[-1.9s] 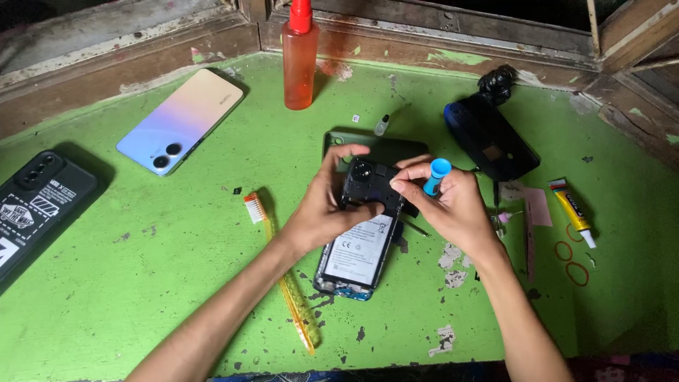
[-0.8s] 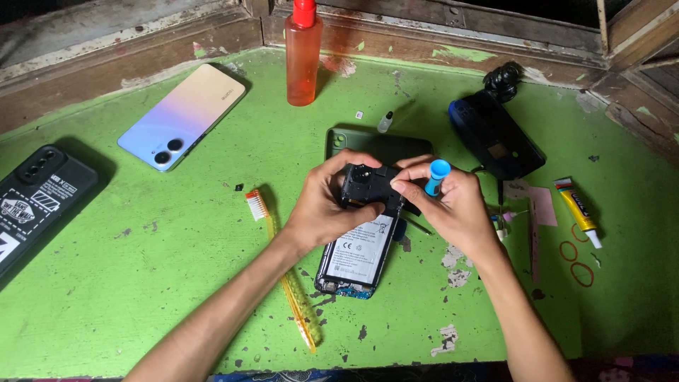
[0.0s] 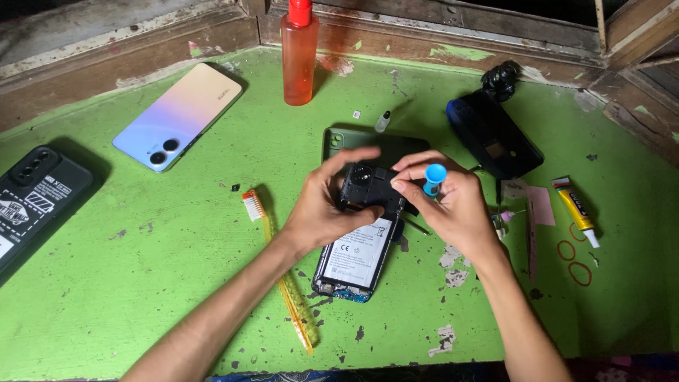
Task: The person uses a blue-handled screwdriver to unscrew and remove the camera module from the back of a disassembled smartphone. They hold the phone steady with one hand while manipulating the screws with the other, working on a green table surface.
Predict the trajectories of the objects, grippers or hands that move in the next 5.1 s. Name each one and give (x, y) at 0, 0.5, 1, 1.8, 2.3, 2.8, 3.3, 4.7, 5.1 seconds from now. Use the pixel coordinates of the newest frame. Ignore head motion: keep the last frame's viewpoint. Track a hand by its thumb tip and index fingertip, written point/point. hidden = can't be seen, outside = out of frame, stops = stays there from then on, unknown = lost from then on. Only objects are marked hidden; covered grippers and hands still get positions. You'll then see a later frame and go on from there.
disassembled smartphone with exposed battery: (359, 231) (365, 231) (371, 230) stops
blue-handled screwdriver: (432, 188) (435, 187) (439, 183) (447, 179) (442, 180) (439, 180) (438, 180) (446, 171) (448, 186)
left hand: (378, 216)/(379, 150) (370, 194)/(378, 165) (375, 195)/(384, 162) (376, 195)/(384, 161) (378, 194)/(386, 159) (378, 196)/(386, 162) stops
right hand: (394, 185)/(395, 181) (399, 185)/(398, 181) (401, 182)/(400, 176) (414, 185)/(413, 181) (407, 181)/(406, 178) (401, 175)/(402, 172) (399, 172)/(401, 169) (409, 169)/(405, 158) (404, 181)/(404, 173)

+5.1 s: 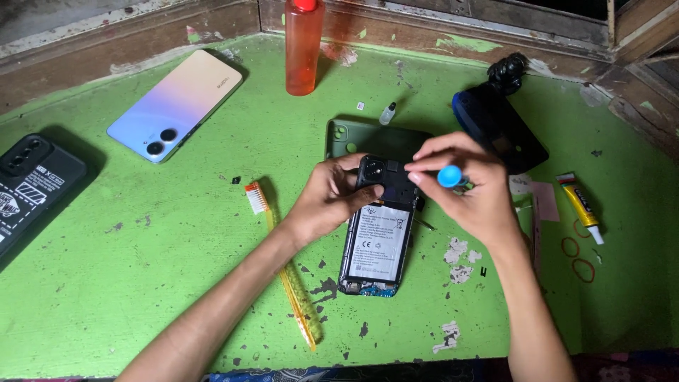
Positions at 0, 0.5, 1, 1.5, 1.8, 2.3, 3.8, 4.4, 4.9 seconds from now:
blue-handled screwdriver: (457, 181) (446, 196) (444, 199) (443, 202) (444, 203) (440, 207) (499, 168) stops
right hand: (412, 176)/(412, 168) (411, 173)/(408, 174) (412, 170)/(408, 177) (416, 171)/(411, 182) (421, 169)/(415, 179) (421, 174)/(410, 183) (497, 161)/(487, 162) (498, 165)/(487, 163) (496, 167)/(486, 163)

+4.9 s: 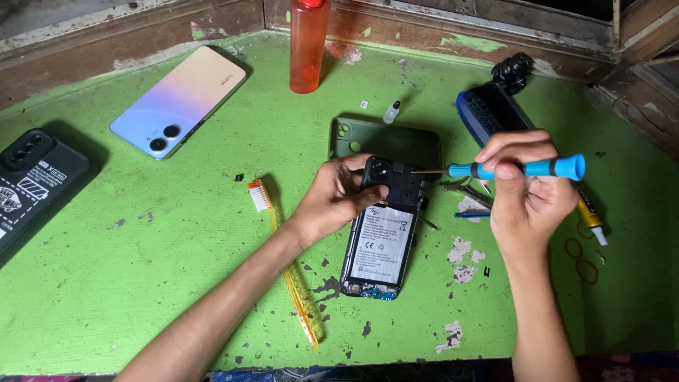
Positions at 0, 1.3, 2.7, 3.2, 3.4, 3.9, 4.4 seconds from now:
blue-handled screwdriver: (507, 169) (445, 130) (469, 156) (469, 156) (485, 150) (465, 162) (461, 148)
right hand: (504, 166)/(493, 162) (426, 139)/(477, 69) (453, 147)/(498, 122) (449, 158)/(485, 139) (447, 145)/(496, 109) (427, 170)/(470, 161) (476, 142)/(452, 114)

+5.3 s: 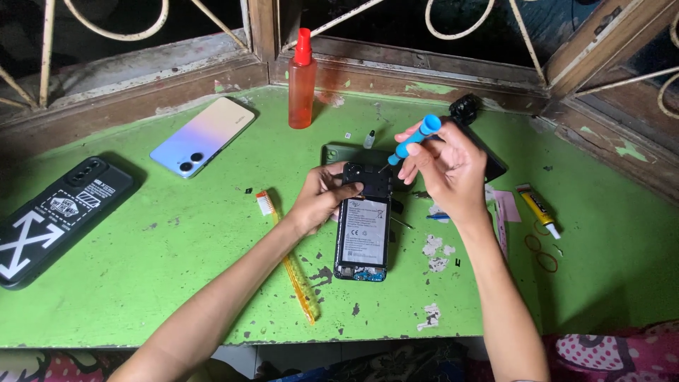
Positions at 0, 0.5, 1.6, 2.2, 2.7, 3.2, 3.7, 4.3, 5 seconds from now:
blue-handled screwdriver: (408, 144) (411, 151) (410, 146) (416, 150) (426, 141) (416, 141) (419, 144) (426, 143) (408, 147)
right hand: (411, 146)/(407, 130) (403, 153)/(414, 141) (410, 146)/(406, 134) (405, 150)/(420, 139) (409, 139)/(429, 114) (420, 141)/(414, 129) (412, 144)/(420, 134) (415, 141)/(423, 124) (408, 151)/(410, 141)

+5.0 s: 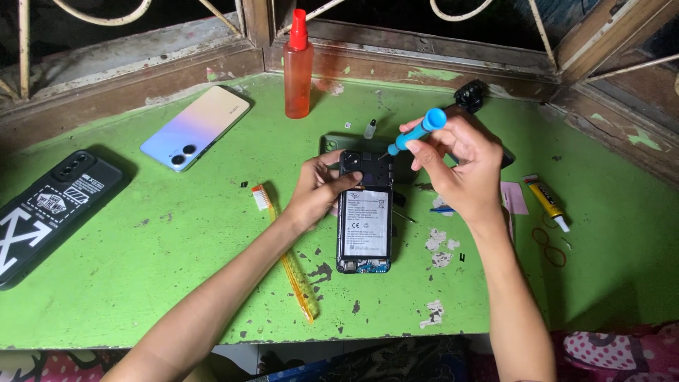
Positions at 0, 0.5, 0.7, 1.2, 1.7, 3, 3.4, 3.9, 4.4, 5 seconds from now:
blue-handled screwdriver: (411, 137) (419, 139) (430, 135) (419, 138) (428, 142) (431, 134) (419, 134) (417, 148) (425, 132) (422, 149)
right hand: (410, 141)/(412, 131) (406, 141)/(409, 128) (416, 142)/(419, 113) (413, 139)/(419, 131) (407, 137)/(437, 128) (417, 133)/(427, 124) (425, 133)/(413, 123) (410, 144)/(426, 140) (434, 137)/(432, 107) (411, 144)/(432, 130)

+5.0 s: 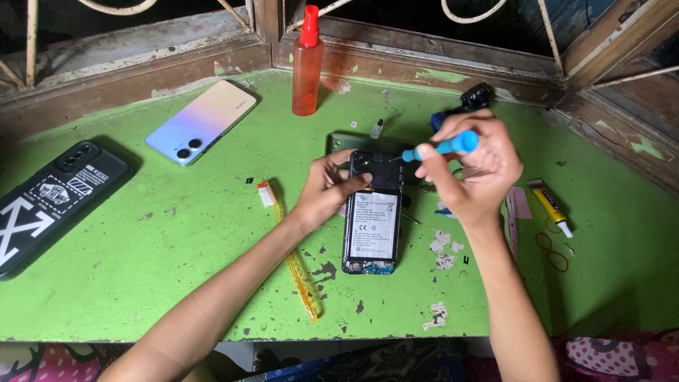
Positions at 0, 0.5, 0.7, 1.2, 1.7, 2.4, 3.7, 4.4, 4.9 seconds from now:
disassembled smartphone with exposed battery: (372, 213) (372, 212) (372, 212) (372, 211) (371, 213) (371, 209) (372, 213) (371, 211) (353, 182)
blue-handled screwdriver: (434, 150) (434, 134) (426, 147) (433, 132) (434, 144) (426, 133) (434, 137) (432, 139) (450, 123)
left hand: (371, 179)/(374, 158) (371, 179)/(375, 157) (370, 177)/(374, 155) (368, 177)/(371, 156) (371, 177)/(375, 156) (368, 176)/(370, 156) (370, 177)/(373, 157) (369, 175)/(373, 156) (339, 150)/(335, 130)
right hand: (422, 145)/(444, 131) (435, 135)/(438, 121) (417, 148)/(437, 138) (445, 135)/(433, 109) (424, 141)/(439, 138) (425, 136)/(428, 120) (439, 134)/(448, 126) (423, 140)/(441, 124) (438, 138)/(429, 133)

